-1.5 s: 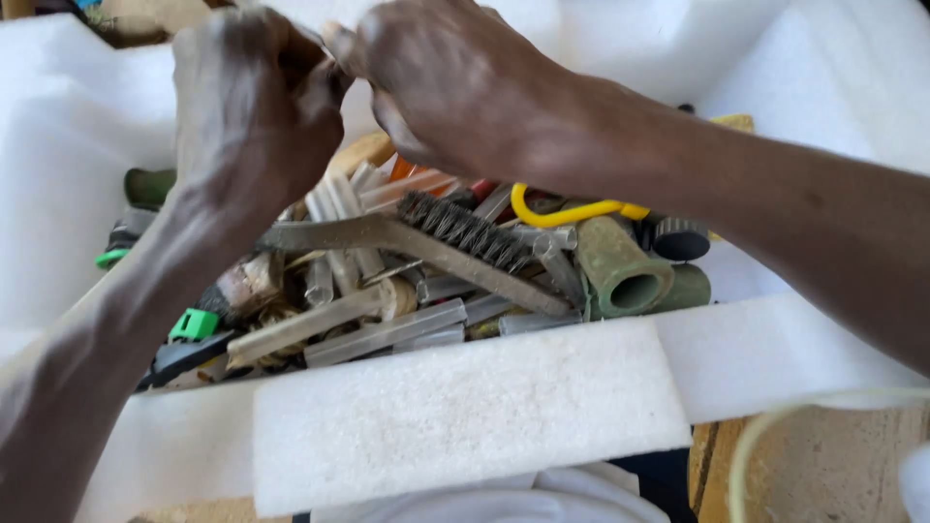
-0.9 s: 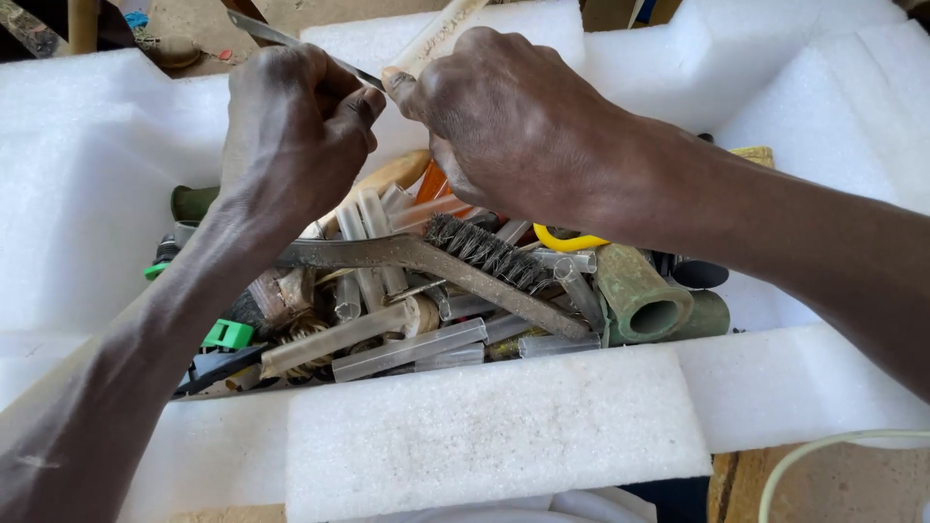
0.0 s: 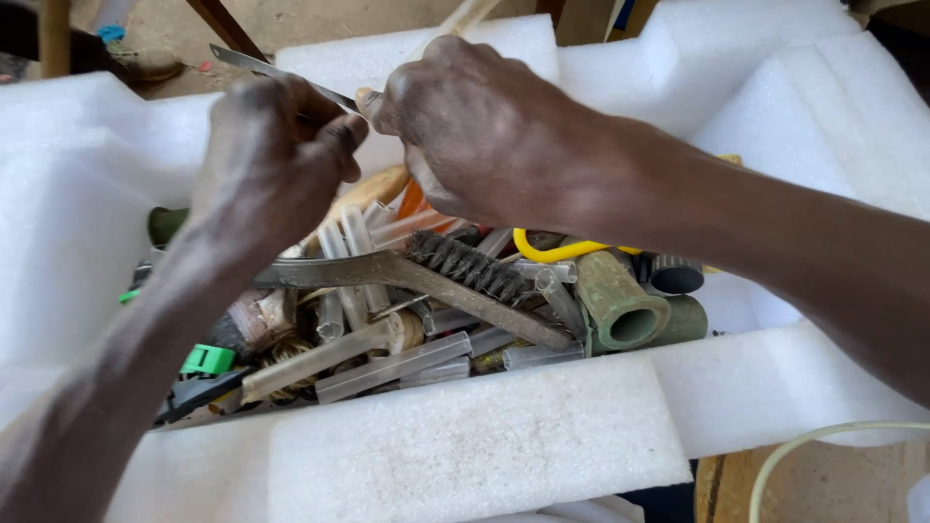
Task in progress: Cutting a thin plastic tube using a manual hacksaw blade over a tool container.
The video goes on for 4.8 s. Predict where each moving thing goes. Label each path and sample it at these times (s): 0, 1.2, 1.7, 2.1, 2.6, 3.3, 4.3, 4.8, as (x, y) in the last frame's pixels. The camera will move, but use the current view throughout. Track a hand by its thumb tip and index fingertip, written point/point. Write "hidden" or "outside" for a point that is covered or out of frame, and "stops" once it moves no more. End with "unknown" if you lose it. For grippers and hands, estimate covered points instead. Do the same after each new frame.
long translucent plastic tube: (363, 123) (381, 99) (378, 89) (344, 140) (297, 209) (298, 201) (303, 202) (299, 193)
thin metal hacksaw blade: (346, 102) (370, 103) (359, 101) (346, 86) (344, 107) (363, 102) (329, 90) (320, 86)
right hand: (422, 130)/(379, 120) (436, 133)/(441, 145) (437, 130)/(405, 111) (413, 113)/(376, 105) (449, 136)/(372, 117) (461, 115)/(382, 95) (396, 148)/(372, 157) (408, 109)/(356, 110)

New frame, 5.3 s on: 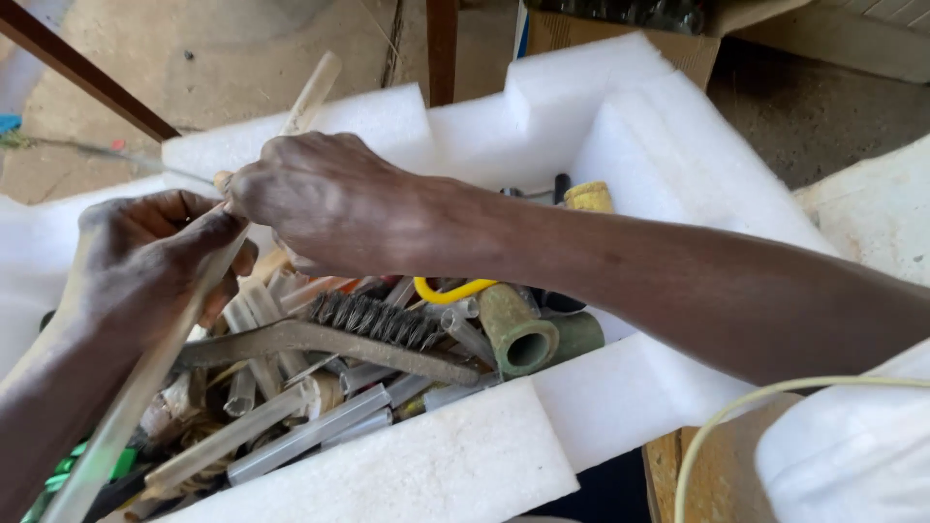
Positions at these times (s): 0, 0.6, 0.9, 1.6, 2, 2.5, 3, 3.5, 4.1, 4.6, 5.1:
long translucent plastic tube: (192, 302) (166, 314) (148, 330) (232, 193) (230, 204) stops
thin metal hacksaw blade: (206, 182) (201, 196) (211, 201) (174, 201) (191, 208) (204, 216) (219, 216) (208, 213) (226, 219) (214, 219) (207, 215)
left hand: (239, 206)/(238, 242) (233, 212)/(232, 253) (236, 209)/(231, 233) (194, 224)/(212, 256) (208, 225)/(219, 262) (212, 222)/(222, 288) (215, 216)/(218, 291) (214, 216)/(218, 287) (210, 217)/(211, 294) (209, 222)/(210, 293) (214, 217)/(217, 287)
right hand: (286, 194)/(253, 215) (300, 231)/(221, 186) (310, 230)/(235, 187) (211, 234)/(201, 209) (246, 249)/(231, 232) (292, 234)/(221, 208) (309, 239)/(245, 220) (290, 230)/(253, 218) (307, 242)/(268, 234) (296, 235)/(265, 226) (280, 231)/(256, 211)

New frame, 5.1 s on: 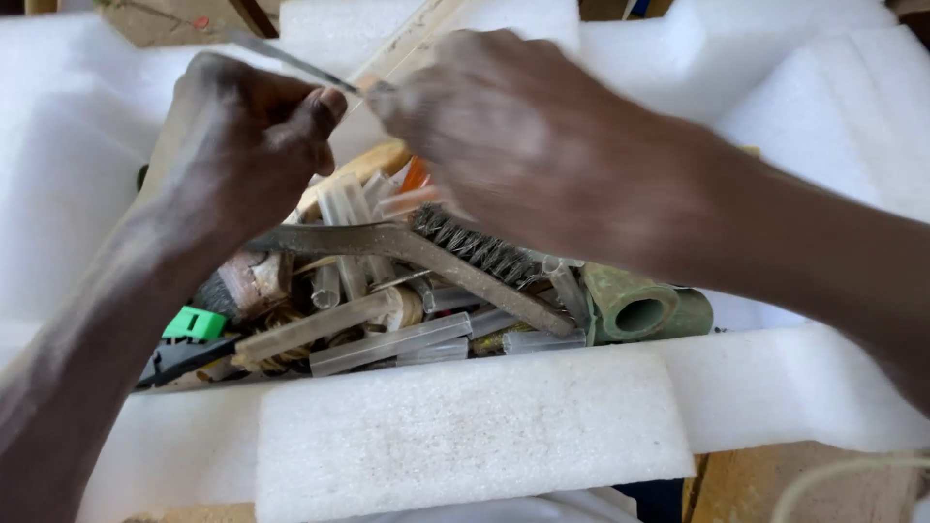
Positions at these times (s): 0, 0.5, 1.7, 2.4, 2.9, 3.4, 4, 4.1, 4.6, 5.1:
long translucent plastic tube: (365, 77) (390, 78) (369, 91) (378, 84) (367, 73) (379, 64) (415, 58) (412, 58) (395, 81) (394, 83)
thin metal hacksaw blade: (349, 89) (333, 86) (361, 98) (355, 89) (332, 81) (336, 73) (373, 73) (373, 73) (354, 86) (357, 80)
left hand: (348, 95)/(340, 173) (358, 99)/(336, 189) (356, 101)/(344, 177) (336, 112)/(322, 170) (341, 99)/(350, 96) (353, 84)/(347, 142) (380, 82)/(382, 135) (386, 73)/(378, 133) (367, 107)/(370, 172) (360, 99)/(362, 171)
right hand: (422, 122)/(393, 98) (436, 115)/(350, 70) (452, 147)/(379, 92) (441, 153)/(380, 86) (435, 136)/(354, 66) (401, 141)/(363, 59) (466, 162)/(405, 56) (470, 152)/(399, 55) (412, 139)/(375, 82) (391, 125)/(376, 125)

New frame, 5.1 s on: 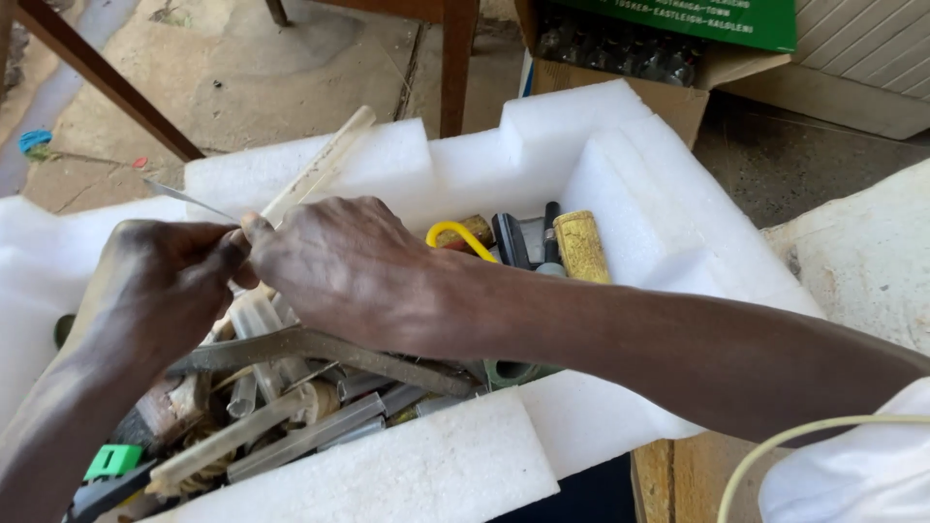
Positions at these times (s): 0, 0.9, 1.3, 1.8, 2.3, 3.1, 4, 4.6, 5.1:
long translucent plastic tube: (273, 212) (280, 205) (260, 222) (267, 213) (261, 215) (276, 204) (272, 214) (253, 220) (278, 215)
thin metal hacksaw blade: (232, 219) (231, 207) (247, 225) (253, 222) (249, 226) (213, 209) (249, 221) (256, 223) (249, 220)
left hand: (244, 229)/(254, 287) (242, 243)/(245, 294) (254, 234)/(257, 290) (253, 230)/(258, 285) (246, 229)/(251, 284) (237, 247)/(260, 264) (251, 233)/(256, 287) (245, 243)/(248, 284) (247, 250)/(242, 293)
right hand: (264, 250)/(258, 248) (239, 242)/(261, 266) (296, 256)/(291, 266) (331, 256)/(289, 243) (325, 249)/(264, 219) (290, 240)/(251, 218) (329, 250)/(287, 235) (313, 243)/(272, 224) (303, 251)/(296, 260)

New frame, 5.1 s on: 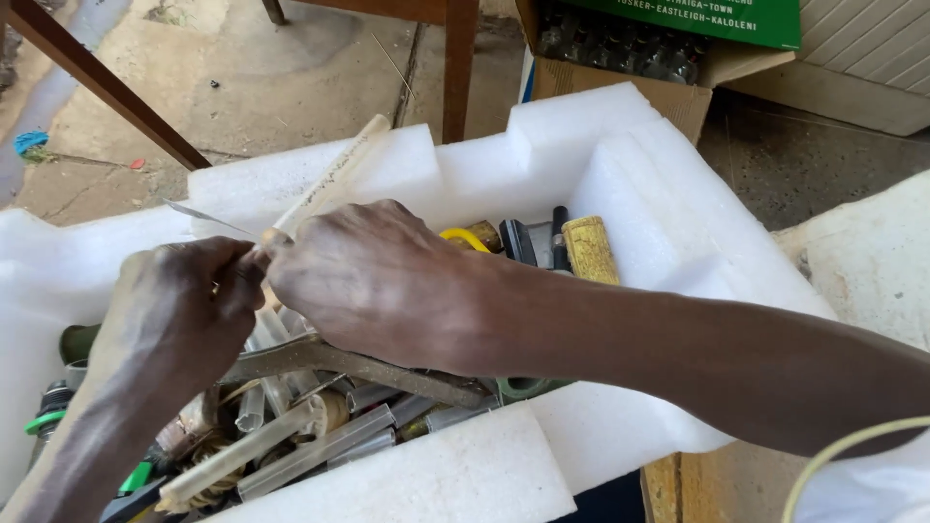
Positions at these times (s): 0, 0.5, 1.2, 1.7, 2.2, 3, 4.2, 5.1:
long translucent plastic tube: (283, 227) (296, 216) (267, 204) (158, 187) (167, 247) (61, 233) (109, 228) (184, 315)
thin metal hacksaw blade: (254, 234) (243, 228) (228, 215) (216, 128) (260, 128) (298, 149) (284, 160) (308, 178)
left hand: (252, 263)/(248, 306) (253, 270)/(261, 284) (235, 240)/(232, 279) (145, 195)/(146, 232) (291, 171)/(285, 219) (284, 185)/(299, 182) (300, 198)/(300, 194) (315, 206)/(305, 186)
right hand: (310, 265)/(303, 273) (296, 256)/(283, 257) (322, 257)/(248, 207) (288, 187)/(316, 172) (347, 130)/(299, 117) (332, 182)/(324, 145) (320, 180)/(329, 175) (320, 189)/(326, 197)

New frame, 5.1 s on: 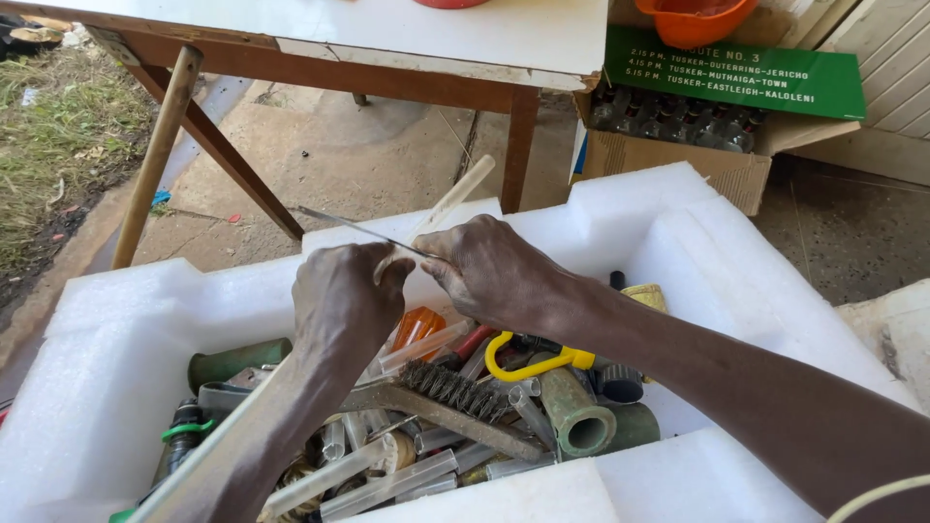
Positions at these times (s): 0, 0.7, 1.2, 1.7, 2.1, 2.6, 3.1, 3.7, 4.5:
long translucent plastic tube: (298, 356) (282, 341) (296, 341) (284, 336) (270, 349) (244, 349) (247, 348) (248, 348) (355, 242)
thin metal hacksaw blade: (407, 247) (393, 235) (395, 231) (391, 228) (360, 228) (341, 236) (332, 230) (331, 230) (354, 241)
left hand: (405, 268)/(396, 251) (397, 258)/(393, 255) (403, 260)/(394, 251) (391, 262)/(380, 263) (355, 274)/(367, 268) (350, 259)/(342, 268) (342, 271)/(346, 260) (351, 266)/(355, 265) (348, 261)/(345, 249)
right hand: (417, 257)/(417, 262) (440, 262)/(417, 260) (435, 262)/(427, 272) (437, 253)/(419, 265) (416, 252)/(376, 238) (372, 253)/(377, 271) (378, 262)/(372, 286) (383, 259)/(371, 281) (390, 249)/(390, 271)

